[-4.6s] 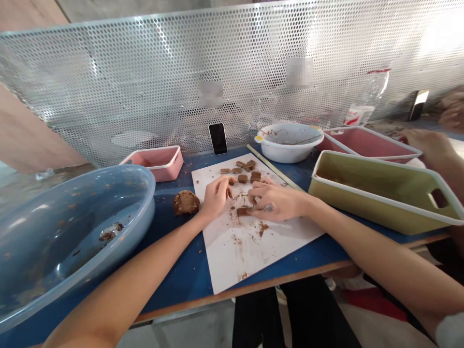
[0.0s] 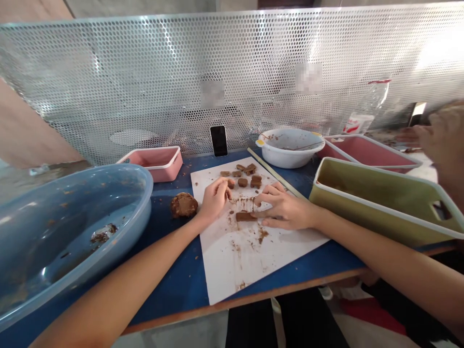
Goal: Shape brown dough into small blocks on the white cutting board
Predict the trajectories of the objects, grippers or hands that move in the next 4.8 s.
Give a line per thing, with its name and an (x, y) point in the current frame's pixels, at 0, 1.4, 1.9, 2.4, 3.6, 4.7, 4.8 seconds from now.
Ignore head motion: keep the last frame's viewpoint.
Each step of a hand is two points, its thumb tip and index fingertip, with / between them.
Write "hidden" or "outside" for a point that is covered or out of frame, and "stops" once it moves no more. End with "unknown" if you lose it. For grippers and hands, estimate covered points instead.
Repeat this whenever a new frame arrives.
right hand: (262, 225)/(254, 221) (264, 227)/(253, 223) (264, 225)/(253, 221) (253, 230)/(239, 219) (248, 214)/(244, 216) (257, 211)/(251, 214) (255, 221)/(242, 215)

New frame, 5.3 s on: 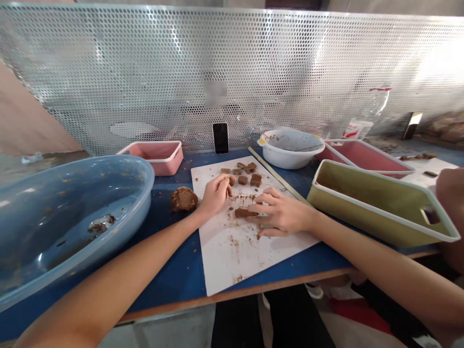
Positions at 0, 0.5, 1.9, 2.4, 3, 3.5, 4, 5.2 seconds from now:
left hand: (230, 178)/(234, 183) (229, 178)/(235, 183) (228, 179)/(234, 183) (229, 179)/(234, 183) (230, 179)/(234, 182) (229, 179)/(234, 183) (228, 180)/(235, 184) (234, 190)/(240, 186)
right hand: (256, 237)/(243, 222) (254, 239)/(240, 221) (252, 223)/(241, 214) (250, 223)/(237, 211) (245, 224)/(233, 211) (257, 216)/(246, 207) (260, 207)/(251, 201) (254, 220)/(253, 215)

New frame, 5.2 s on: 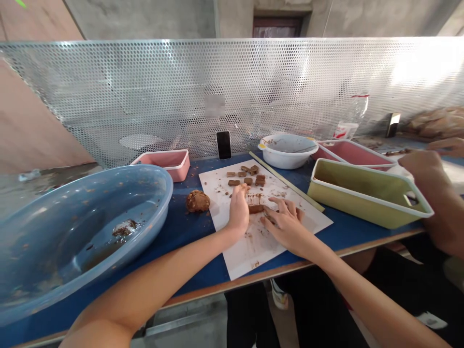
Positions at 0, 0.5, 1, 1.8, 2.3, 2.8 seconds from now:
right hand: (263, 215)/(261, 212) (265, 212)/(263, 207) (263, 212)/(258, 212) (262, 218)/(260, 217) (331, 164)/(339, 174) unknown

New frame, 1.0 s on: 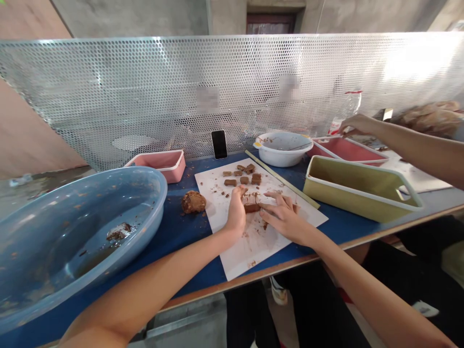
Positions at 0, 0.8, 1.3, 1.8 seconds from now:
right hand: (259, 212)/(255, 212) (259, 217)/(257, 216) (326, 162)/(334, 171) unknown

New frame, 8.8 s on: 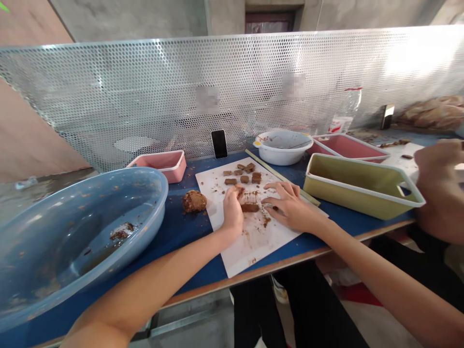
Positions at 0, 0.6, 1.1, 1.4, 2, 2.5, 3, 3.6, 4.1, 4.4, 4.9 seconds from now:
left hand: (237, 189)/(239, 187) (229, 180)/(233, 179) (229, 180)/(232, 179) (228, 179)/(232, 179) (229, 182)/(233, 180) stops
right hand: (267, 207)/(263, 206) (250, 199)/(255, 208) (252, 195)/(256, 207) (251, 194)/(254, 207) (255, 192)/(262, 206) (264, 188)/(266, 198) (245, 207)/(248, 207) (242, 210)/(246, 210) (242, 211)/(247, 207) (251, 213)/(256, 205) (253, 210)/(256, 204)

